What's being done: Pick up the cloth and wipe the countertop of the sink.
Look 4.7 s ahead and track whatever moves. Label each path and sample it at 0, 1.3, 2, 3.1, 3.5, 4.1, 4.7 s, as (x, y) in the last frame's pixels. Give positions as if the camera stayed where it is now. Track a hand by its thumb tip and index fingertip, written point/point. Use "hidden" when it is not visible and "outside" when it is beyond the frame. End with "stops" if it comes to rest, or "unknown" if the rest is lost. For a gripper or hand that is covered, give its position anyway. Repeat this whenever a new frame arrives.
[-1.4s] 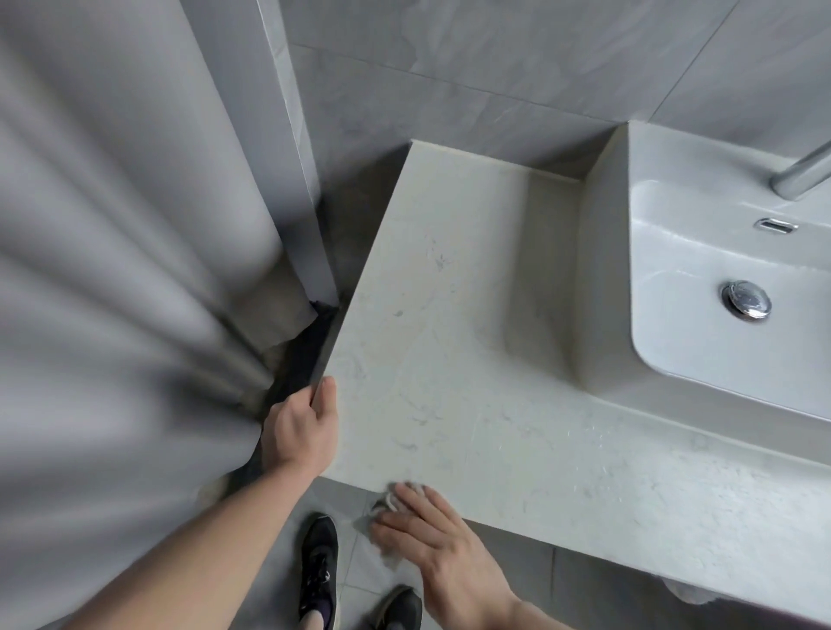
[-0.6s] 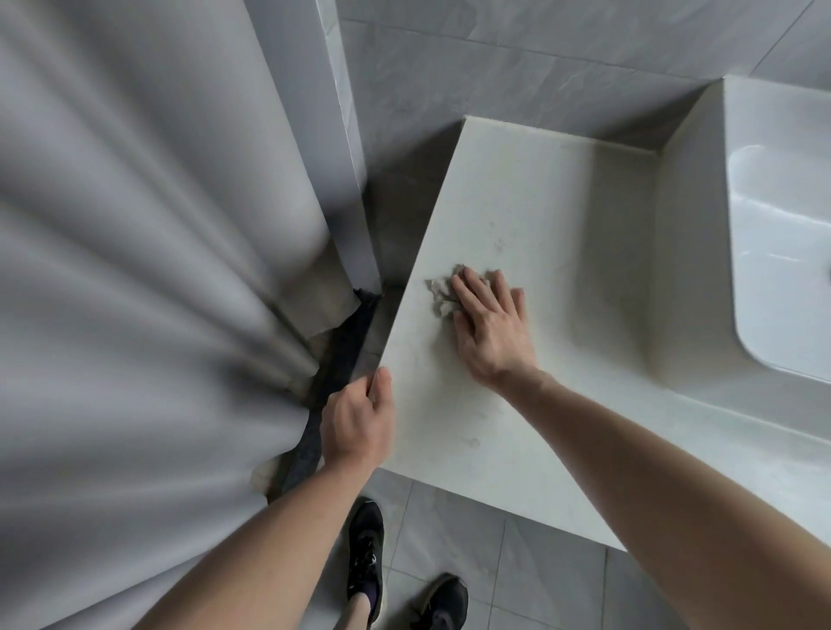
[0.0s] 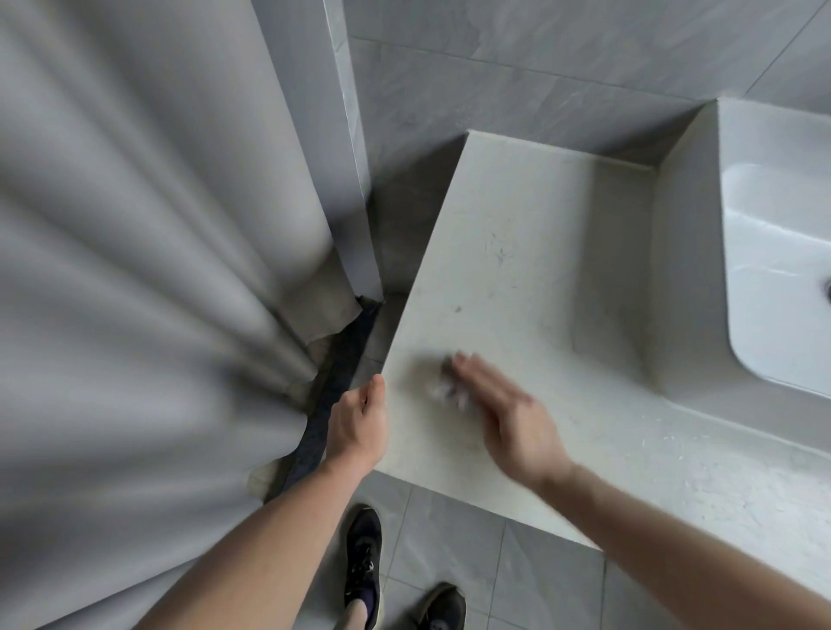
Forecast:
small gray cloth: (454, 384) (457, 327) (684, 445) (574, 361) (391, 361) (479, 336) (587, 309)
left hand: (377, 374)/(370, 416) (377, 373)/(374, 416) (377, 373)/(379, 417) (375, 372)/(375, 417) (377, 372)/(389, 398) (371, 377)/(391, 393) (404, 355)/(392, 360)
right hand: (487, 402)/(457, 360) (468, 350)/(463, 319) (685, 475)/(687, 437) (570, 384)/(579, 352) (410, 373)/(400, 345) (492, 375)/(487, 330) (602, 321)/(588, 302)

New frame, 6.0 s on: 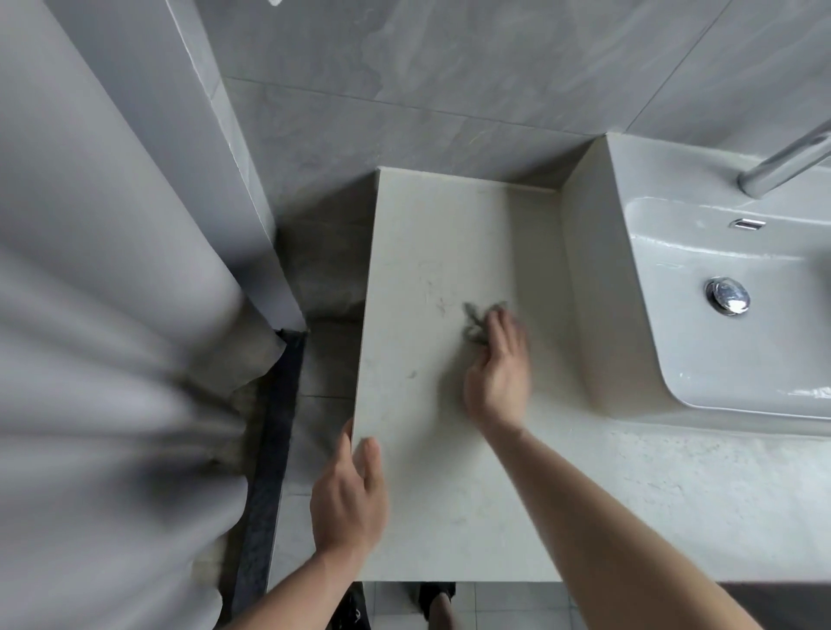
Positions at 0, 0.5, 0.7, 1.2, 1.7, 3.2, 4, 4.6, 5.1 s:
small gray cloth: (482, 323) (435, 289) (547, 278) (383, 285) (493, 249) (425, 215) (368, 210) (490, 194) (360, 222)
left hand: (372, 441)/(350, 431) (371, 426)/(352, 411) (388, 366)/(353, 344) (394, 358)/(361, 343) (389, 358)/(354, 347) stops
right hand: (489, 360)/(492, 321) (462, 307)/(446, 277) (557, 293)/(550, 271) (397, 314)/(381, 287) (497, 268)/(493, 244) (438, 226)/(424, 204) (386, 221)/(369, 204) (482, 223)/(495, 194) (383, 227)/(360, 212)

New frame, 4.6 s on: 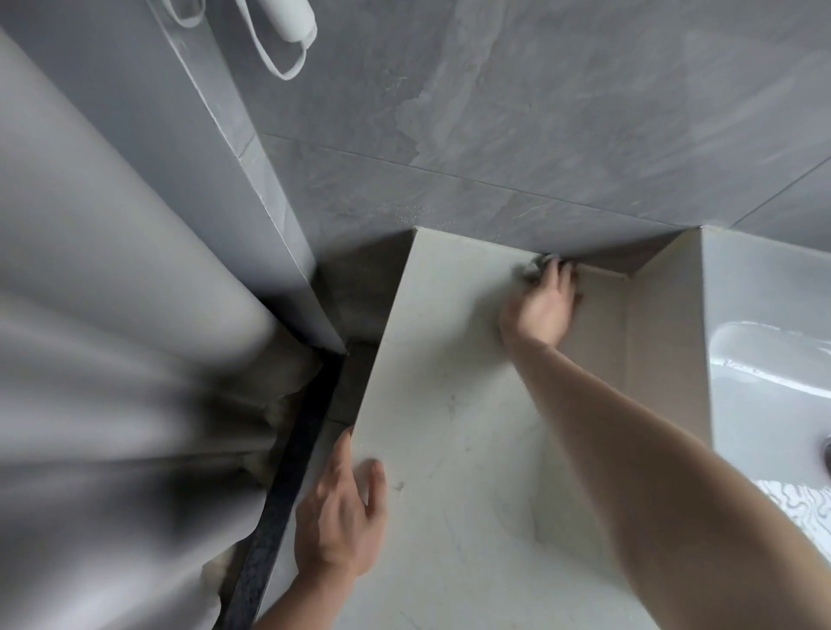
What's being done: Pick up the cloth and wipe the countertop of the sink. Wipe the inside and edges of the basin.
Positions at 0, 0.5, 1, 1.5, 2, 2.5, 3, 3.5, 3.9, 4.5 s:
small gray cloth: (541, 269) (382, 289) (592, 294) (611, 362) (631, 353) (626, 467) (620, 617) outside outside outside
left hand: (375, 460)/(342, 431) (372, 459)/(343, 432) (373, 462)/(341, 435) (375, 467)/(345, 439) (381, 479)/(361, 424) (439, 624)/(432, 505) (442, 607)/(435, 491) (670, 543)/(629, 467) (728, 491)/(670, 425) (689, 483)/(658, 425)
right hand: (527, 301)/(549, 269) (405, 298)/(385, 276) (615, 298)/(605, 293) (636, 393)/(619, 360) (662, 371)/(655, 357) (658, 519)/(652, 498) outside outside outside outside

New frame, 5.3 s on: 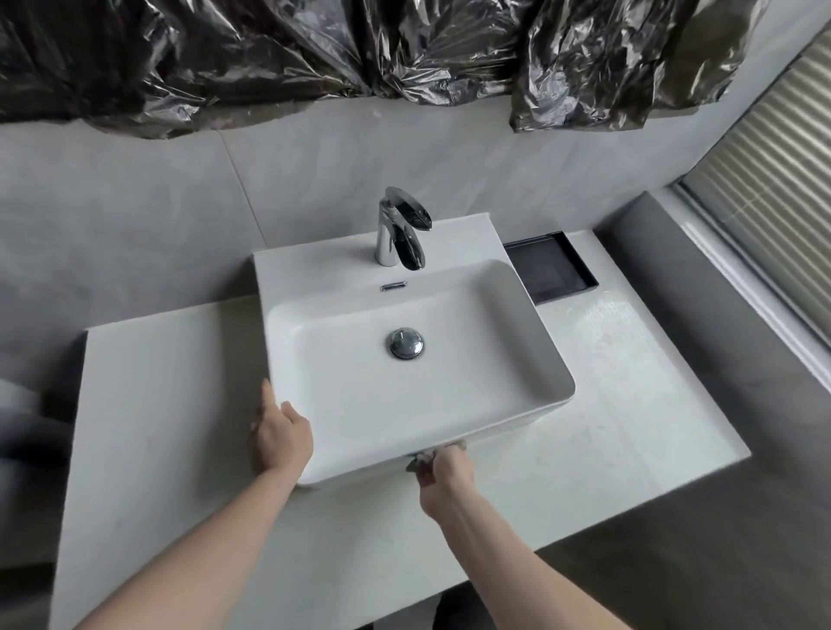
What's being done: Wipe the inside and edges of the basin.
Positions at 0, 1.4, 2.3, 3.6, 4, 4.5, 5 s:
small gray cloth: (426, 459) (509, 248) (477, 228) (435, 258) (327, 272) (257, 304) (288, 281)
left hand: (284, 406)/(263, 382) (280, 412)/(255, 402) (280, 412)/(258, 401) (282, 407)/(260, 396) (281, 405)/(260, 394) stops
right hand: (439, 463)/(444, 436) (504, 253)/(496, 260) (487, 259)/(473, 227) (454, 295)/(432, 267) (350, 305)/(328, 273) (292, 323)/(255, 303) (314, 310)/(288, 278)

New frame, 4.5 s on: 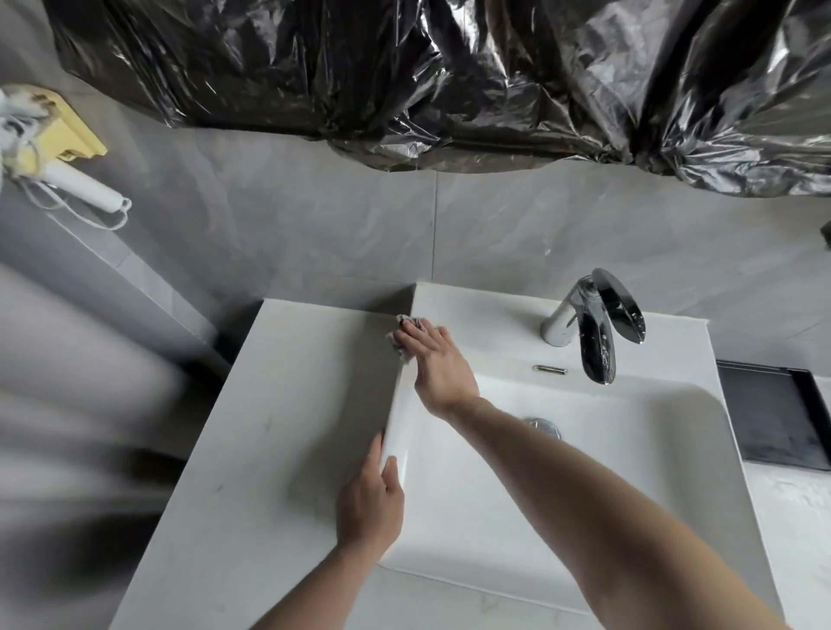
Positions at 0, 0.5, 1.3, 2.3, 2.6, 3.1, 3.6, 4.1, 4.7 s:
small gray cloth: (403, 338) (440, 324) (494, 346) (583, 409) (644, 409) (546, 375) (567, 387) (608, 376) (412, 365)
left hand: (389, 457)/(378, 430) (389, 457)/(379, 428) (390, 458)/(376, 430) (389, 459)/(376, 431) (390, 457)/(376, 431) (389, 459)/(385, 437) (389, 458)/(379, 431) (391, 457)/(383, 432) (373, 452)/(377, 455)
right hand: (429, 371)/(402, 334) (455, 364)/(441, 320) (501, 394)/(491, 342) (593, 419)/(580, 403) (654, 451)/(650, 409) (511, 376)/(526, 368) (582, 384)/(564, 380) (589, 380)/(592, 369) (421, 400)/(407, 364)

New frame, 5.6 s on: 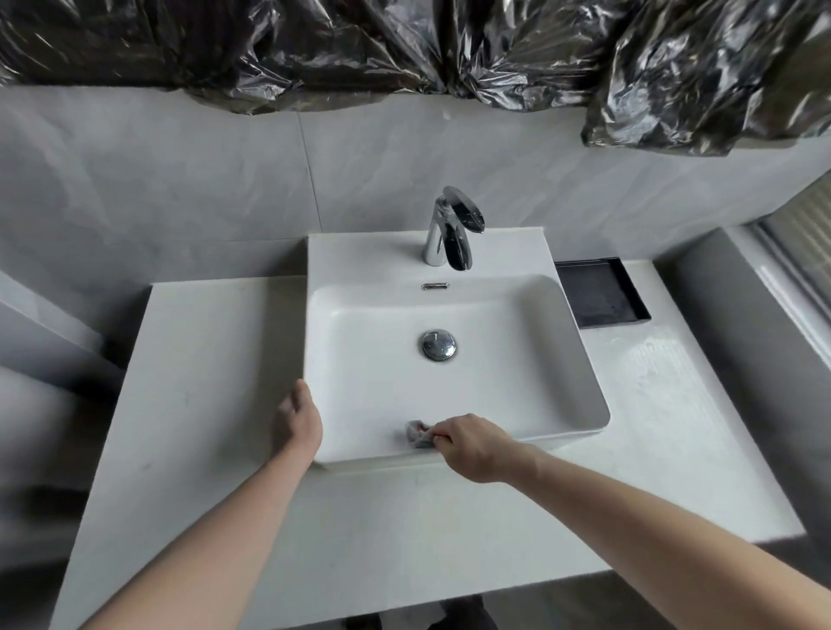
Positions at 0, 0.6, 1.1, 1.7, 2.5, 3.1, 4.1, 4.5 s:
small gray cloth: (421, 434) (435, 437) (574, 422) (551, 345) (510, 299) (362, 296) (372, 437) (509, 428)
left hand: (299, 383)/(306, 397) (299, 382)/(299, 393) (298, 384)/(294, 396) (301, 384)/(297, 400) (300, 383)/(298, 397) (296, 379)/(309, 395) (302, 393)/(313, 405) (329, 439)/(291, 406)
right hand: (442, 435)/(439, 452) (458, 440)/(436, 438) (615, 419)/(601, 434) (561, 345)/(550, 354) (520, 305)/(505, 305) (364, 298)/(365, 289) (407, 444)/(394, 449) (532, 426)/(536, 436)

